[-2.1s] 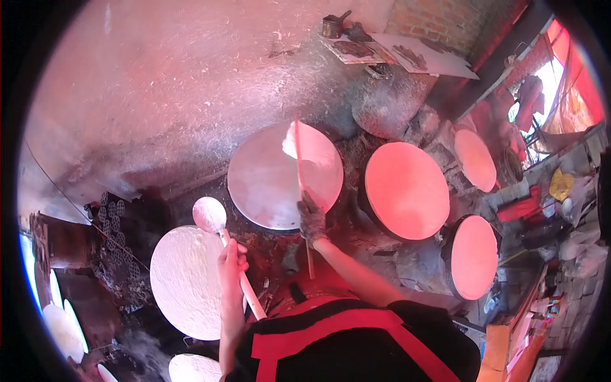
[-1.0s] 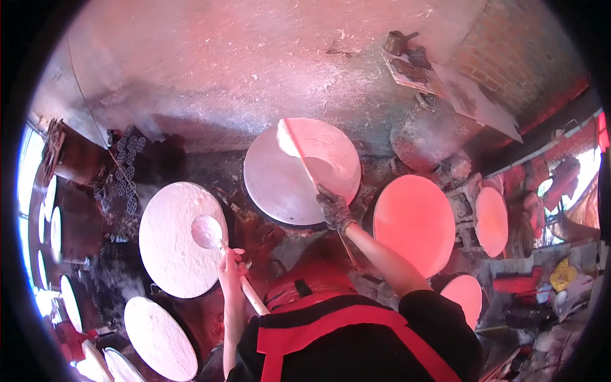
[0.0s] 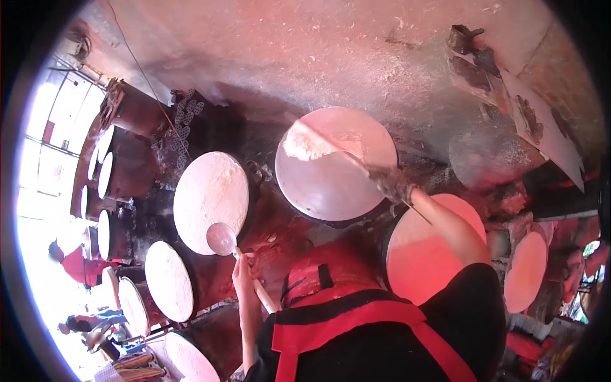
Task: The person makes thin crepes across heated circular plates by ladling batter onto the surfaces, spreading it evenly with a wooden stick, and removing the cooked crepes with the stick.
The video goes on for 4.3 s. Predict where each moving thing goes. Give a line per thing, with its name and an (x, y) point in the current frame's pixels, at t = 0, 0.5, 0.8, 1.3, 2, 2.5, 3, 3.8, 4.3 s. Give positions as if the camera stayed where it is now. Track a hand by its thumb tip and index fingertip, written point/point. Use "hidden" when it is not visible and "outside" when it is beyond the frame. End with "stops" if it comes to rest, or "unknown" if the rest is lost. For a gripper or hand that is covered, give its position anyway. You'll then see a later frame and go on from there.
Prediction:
metal ladle with wooden handle: (243, 264) (246, 276) (252, 274) (237, 249) (179, 269) (185, 272) (207, 278) (258, 284) (246, 268)
long flat wooden stick: (368, 169) (354, 177) (351, 180) (346, 204) (270, 182) (302, 225) (327, 238) (375, 217) (371, 221)
left hand: (242, 255)/(253, 257) (245, 269)/(255, 269) (252, 269)/(262, 269) (240, 246)/(249, 249) (177, 267)/(185, 275) (187, 271)/(194, 276) (211, 274)/(219, 280) (263, 281)/(273, 287) (243, 269)/(250, 260)
right hand: (376, 180)/(367, 172) (380, 188)/(369, 180) (374, 195)/(367, 189) (349, 219)/(351, 208) (267, 184)/(272, 177) (297, 232)/(292, 235) (328, 249)/(320, 254) (376, 230)/(378, 219) (359, 226)/(368, 216)

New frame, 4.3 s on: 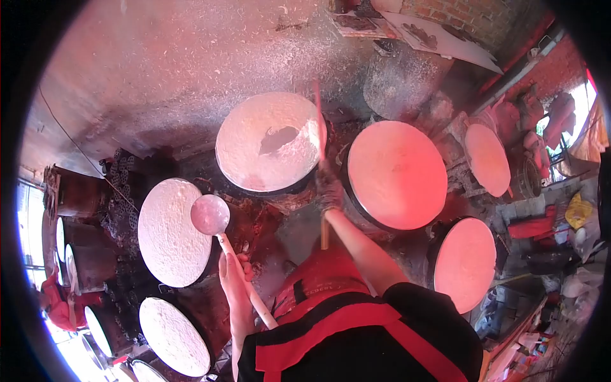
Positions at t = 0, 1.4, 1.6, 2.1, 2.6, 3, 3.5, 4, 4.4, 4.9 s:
metal ladle with wooden handle: (231, 254) (254, 188) (236, 188) (223, 242) (186, 247) (161, 235) (157, 233) (179, 259) (255, 284) (286, 266)
long flat wooden stick: (323, 164) (290, 204) (294, 209) (315, 180) (273, 125) (244, 122) (217, 184) (267, 219) (364, 287) (358, 196)
left hand: (228, 253)/(231, 245) (256, 185)/(257, 185) (241, 181)/(246, 181) (224, 236)/(229, 234) (186, 245)/(191, 240) (162, 235)/(167, 229) (157, 233)/(162, 226) (181, 259)/(185, 251) (255, 280)/(262, 275) (285, 262)/(295, 257)
right hand: (315, 174)/(318, 162) (297, 223)/(296, 218) (304, 211)/(300, 215) (324, 206)/(324, 197) (273, 119)/(268, 129) (248, 114)/(251, 110) (219, 196)/(220, 181) (283, 246)/(279, 237) (383, 320)/(388, 308) (371, 216)/(376, 204)

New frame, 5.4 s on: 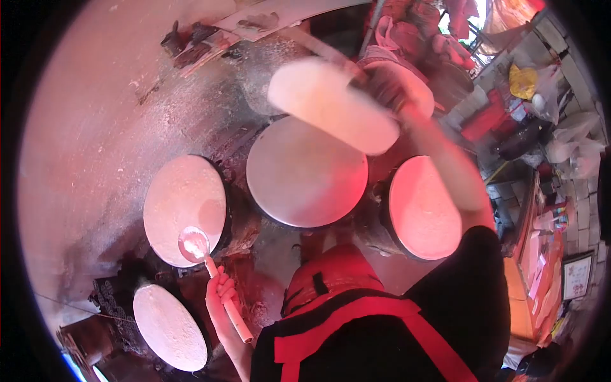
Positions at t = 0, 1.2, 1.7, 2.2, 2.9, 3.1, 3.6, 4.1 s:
metal ladle with wooden handle: (216, 279) (356, 350) outside outside outside outside outside outside
long flat wooden stick: (349, 67) (398, 126) outside outside outside outside outside outside
thin round cooked crepe: (332, 105) (398, 90) stops
left hand: (215, 276)/(220, 268) (367, 359)/(368, 347) outside outside outside outside outside outside
right hand: (365, 85)/(369, 78) (387, 140)/(387, 146) outside outside outside outside outside outside

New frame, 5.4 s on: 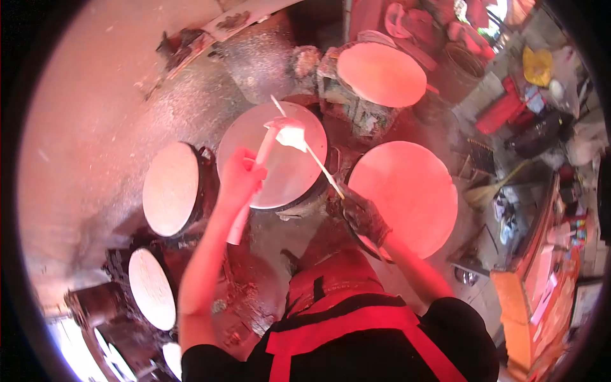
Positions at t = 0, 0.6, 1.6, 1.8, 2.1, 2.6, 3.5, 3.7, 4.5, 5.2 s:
metal ladle with wooden handle: (260, 172) (214, 100) (183, 222) (182, 225) (188, 233) (203, 243) (216, 256) (222, 267) (201, 256) (174, 301)
long flat wooden stick: (328, 177) (303, 165) (287, 185) (264, 170) (258, 177) (253, 169) (291, 150) (280, 165) (278, 213) (218, 188)
left hand: (265, 172)/(259, 161) (218, 102)/(223, 105) (193, 228)/(194, 228) (192, 231)/(194, 230) (197, 235)/(201, 234) (210, 244)/(216, 240) (225, 253)/(229, 250) (234, 268)/(235, 262) (211, 263)/(214, 256) (183, 310)/(186, 304)
right hand: (346, 206)/(340, 189) (296, 183)/(306, 170) (276, 200)/(288, 192) (255, 177)/(268, 169) (255, 181)/(262, 173) (256, 181)/(260, 171) (299, 155)/(296, 150) (301, 171)/(296, 166) (313, 248)/(311, 234) (213, 196)/(218, 187)

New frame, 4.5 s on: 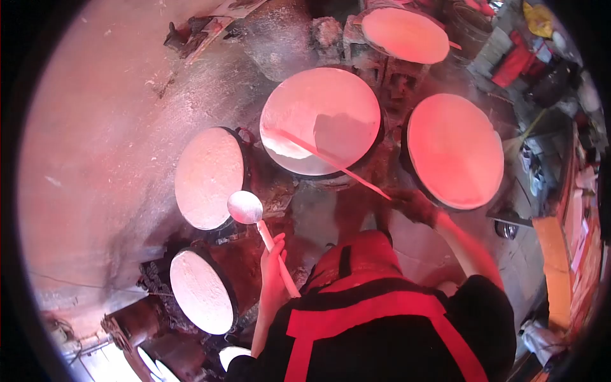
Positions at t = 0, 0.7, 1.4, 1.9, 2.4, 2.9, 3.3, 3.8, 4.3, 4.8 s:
metal ladle with wooden handle: (266, 238) (236, 299) (257, 273) (279, 255) (305, 244) (277, 203) (297, 223) (303, 170) (268, 201) (282, 255)
long flat wooden stick: (348, 173) (267, 164) (292, 190) (330, 190) (353, 141) (353, 149) (369, 144) (371, 178) (373, 172) (344, 212)
left hand: (281, 243)/(281, 236) (248, 306)/(250, 299) (270, 283)/(272, 275) (294, 263)/(295, 256) (320, 249)/(321, 244) (277, 196)/(287, 195) (301, 220)/(305, 219) (306, 169)/(305, 172) (273, 198)/(272, 201) (287, 253)/(285, 255)
right hand: (392, 204)/(386, 190) (262, 174)/(266, 164) (305, 188)/(304, 184) (343, 202)/(340, 197) (354, 151)/(353, 137) (359, 167)/(356, 155) (369, 151)/(367, 140) (373, 207)/(374, 193) (373, 188)/(372, 179) (367, 229)/(368, 215)

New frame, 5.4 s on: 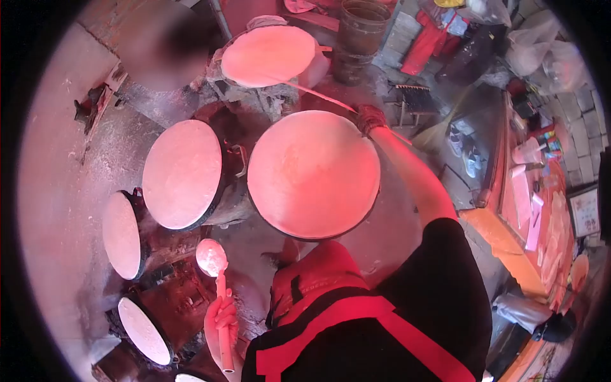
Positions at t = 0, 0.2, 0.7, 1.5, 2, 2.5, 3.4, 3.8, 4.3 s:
metal ladle with wooden handle: (221, 298) (224, 296) (222, 285) (161, 195) (178, 206) (333, 204) (312, 183) (271, 272) (248, 326)
long flat wooden stick: (339, 103) (313, 101) (291, 101) (234, 73) (245, 75) (390, 161) (378, 184) (350, 191) (335, 195)
thin round cooked crepe: (313, 174) (313, 174) (313, 172) (257, 48) (268, 55) stops
left hand: (216, 300)/(225, 292) (221, 298)/(229, 289) (220, 286)/(227, 277) (161, 195)/(168, 191) (182, 211)/(186, 205) (339, 201)/(333, 190) (312, 183)/(317, 180) (273, 270)/(278, 271) (260, 306)/(261, 310)
right hand: (348, 113)/(352, 112) (331, 110)/(336, 109) (324, 113)/(329, 106) (253, 64)/(255, 60) (268, 90)/(272, 84) (431, 203)/(422, 181) (373, 209)/(375, 194) (346, 201)/(347, 189) (331, 209)/(334, 193)

